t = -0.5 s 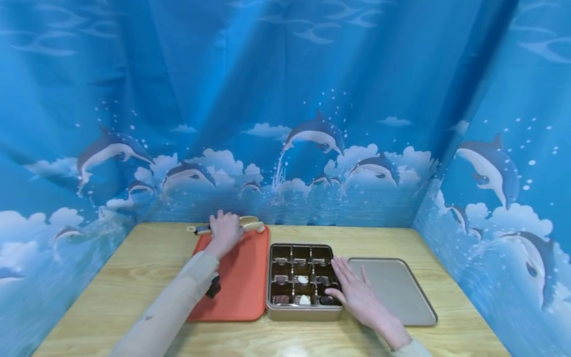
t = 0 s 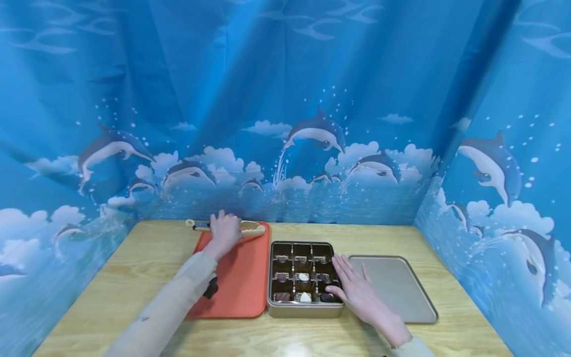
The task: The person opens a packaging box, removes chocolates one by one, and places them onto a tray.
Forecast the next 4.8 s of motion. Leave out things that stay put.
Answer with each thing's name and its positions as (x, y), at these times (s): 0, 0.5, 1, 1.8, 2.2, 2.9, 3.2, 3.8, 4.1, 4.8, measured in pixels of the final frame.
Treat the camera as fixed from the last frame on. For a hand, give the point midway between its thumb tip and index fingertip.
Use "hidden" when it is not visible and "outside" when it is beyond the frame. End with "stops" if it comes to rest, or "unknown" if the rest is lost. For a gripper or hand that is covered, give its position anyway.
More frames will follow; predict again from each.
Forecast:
cream and blue tongs: (227, 227) (228, 224) (226, 224) (228, 226) (230, 225) (221, 223) (224, 228) (225, 223) (225, 225) (264, 231)
left hand: (240, 231) (240, 226) (240, 225) (241, 231) (241, 228) (232, 224) (238, 228) (242, 223) (246, 226) (273, 243)

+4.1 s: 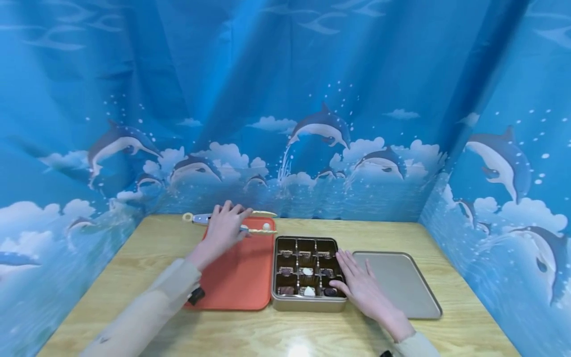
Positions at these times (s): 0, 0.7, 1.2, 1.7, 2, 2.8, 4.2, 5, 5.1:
cream and blue tongs: (230, 220) (268, 226) (285, 234) (282, 233) (286, 237) (270, 228) (167, 233) (171, 234) (174, 234)
brown heart-shaped chocolate: (286, 271) (286, 271) (286, 271) (286, 271) (288, 271) (289, 264) (216, 239) (217, 246) (217, 246)
left hand: (251, 222) (277, 239) (288, 246) (285, 246) (287, 252) (277, 241) (191, 236) (195, 237) (199, 234)

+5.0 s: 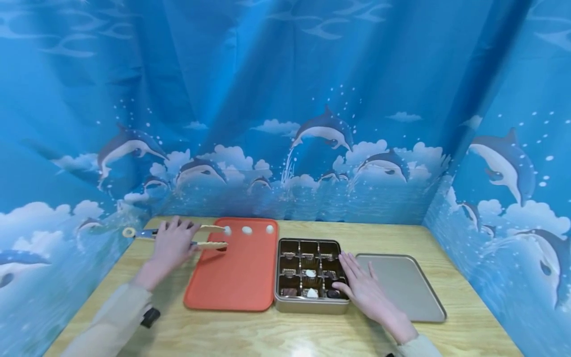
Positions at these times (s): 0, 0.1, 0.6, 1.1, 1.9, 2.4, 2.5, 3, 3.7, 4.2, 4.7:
cream and blue tongs: (177, 235) (180, 235) (213, 231) (263, 227) (304, 236) (306, 240) (306, 240) (295, 239) (261, 230) (218, 222) (209, 226)
oval white chocolate: (310, 273) (310, 273) (310, 273) (310, 273) (310, 273) (311, 274) (311, 273) (313, 271) (302, 252) (264, 234) (244, 244)
left hand: (200, 237) (204, 235) (237, 232) (282, 237) (309, 246) (309, 256) (309, 256) (303, 248) (278, 239) (240, 228) (224, 233)

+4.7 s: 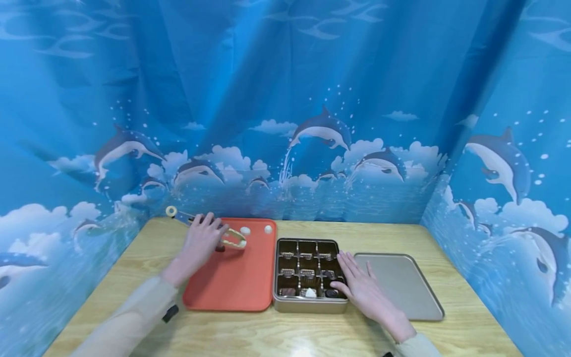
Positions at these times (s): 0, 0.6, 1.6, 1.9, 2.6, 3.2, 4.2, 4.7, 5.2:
cream and blue tongs: (207, 227) (212, 226) (263, 222) (287, 226) (321, 233) (326, 238) (289, 230) (248, 218) (227, 223)
round dark chocolate: (327, 274) (327, 274) (327, 274) (327, 274) (327, 274) (331, 275) (326, 259) (290, 235) (264, 238)
left hand: (222, 234) (224, 231) (284, 231) (304, 237) (328, 245) (330, 254) (305, 243) (267, 225) (243, 227)

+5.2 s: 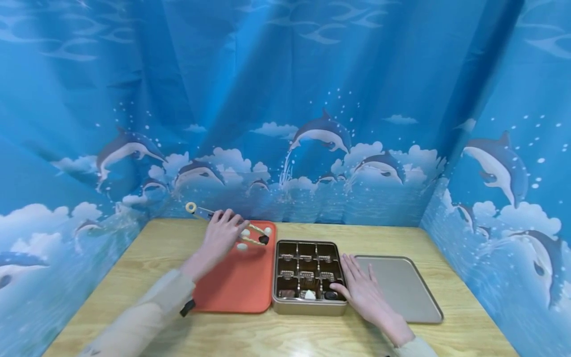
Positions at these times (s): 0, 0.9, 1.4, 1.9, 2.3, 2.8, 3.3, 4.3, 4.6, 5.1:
cream and blue tongs: (227, 224) (231, 230) (225, 234) (252, 242) (265, 252) (277, 256) (273, 261) (220, 257) (197, 258) (152, 260)
rectangular brown chocolate: (286, 295) (286, 295) (286, 295) (286, 295) (286, 295) (290, 294) (292, 293) (274, 268) (255, 262) (211, 263)
left hand: (243, 228) (248, 237) (248, 240) (271, 256) (274, 265) (284, 271) (277, 271) (244, 263) (222, 260) (182, 260)

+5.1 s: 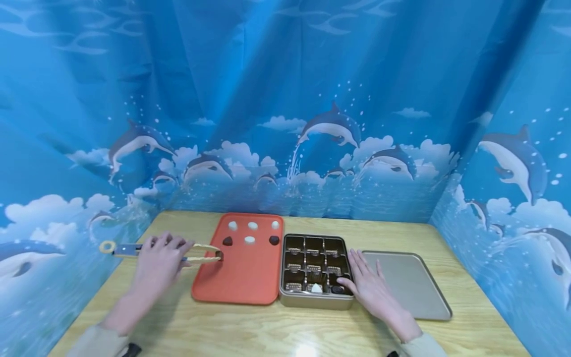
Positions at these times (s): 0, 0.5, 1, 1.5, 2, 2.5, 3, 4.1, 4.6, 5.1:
cream and blue tongs: (162, 252) (176, 247) (184, 248) (196, 248) (238, 241) (291, 241) (312, 250) (290, 247) (263, 242) (221, 235)
triangular white chocolate: (317, 289) (317, 289) (317, 289) (317, 289) (317, 289) (317, 289) (317, 289) (321, 279) (308, 262) (272, 247)
left hand: (192, 252) (195, 254) (204, 254) (221, 247) (262, 247) (303, 250) (319, 266) (304, 260) (281, 250) (245, 240)

